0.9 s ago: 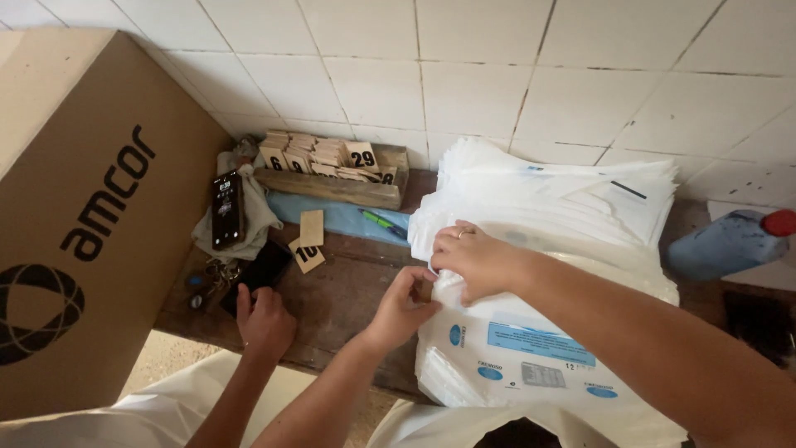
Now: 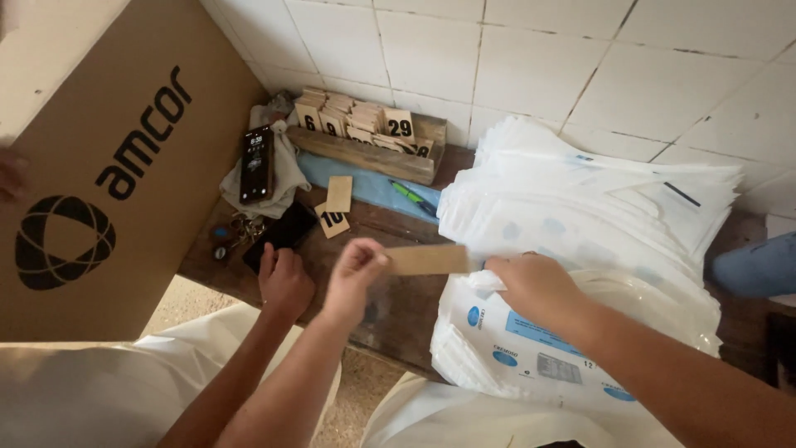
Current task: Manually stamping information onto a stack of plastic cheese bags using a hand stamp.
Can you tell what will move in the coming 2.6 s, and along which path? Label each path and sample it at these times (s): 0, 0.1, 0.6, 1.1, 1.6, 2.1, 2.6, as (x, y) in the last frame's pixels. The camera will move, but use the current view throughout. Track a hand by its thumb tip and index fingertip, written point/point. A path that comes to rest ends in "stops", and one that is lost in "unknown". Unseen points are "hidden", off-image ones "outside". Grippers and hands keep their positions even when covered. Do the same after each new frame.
brown cardboard strip: (427, 260) (409, 272) (424, 281) (440, 292) hidden hidden hidden
white plastic cheese bag with blue print: (582, 264) (579, 259) (577, 301) (565, 301) (559, 310) (562, 316) (557, 311)
left hand: (270, 244)/(290, 261) (372, 263)/(368, 252) (445, 286)/(436, 276) (418, 303)/(413, 283) (435, 300)/(439, 285) (465, 294)/(453, 290) (470, 300)/(445, 267)
right hand: (503, 284)/(487, 269) (501, 286)/(489, 268) (490, 370)/(467, 325) (545, 271)/(536, 255) (543, 263)/(539, 258) (555, 261)/(537, 256) (551, 259)/(540, 252)

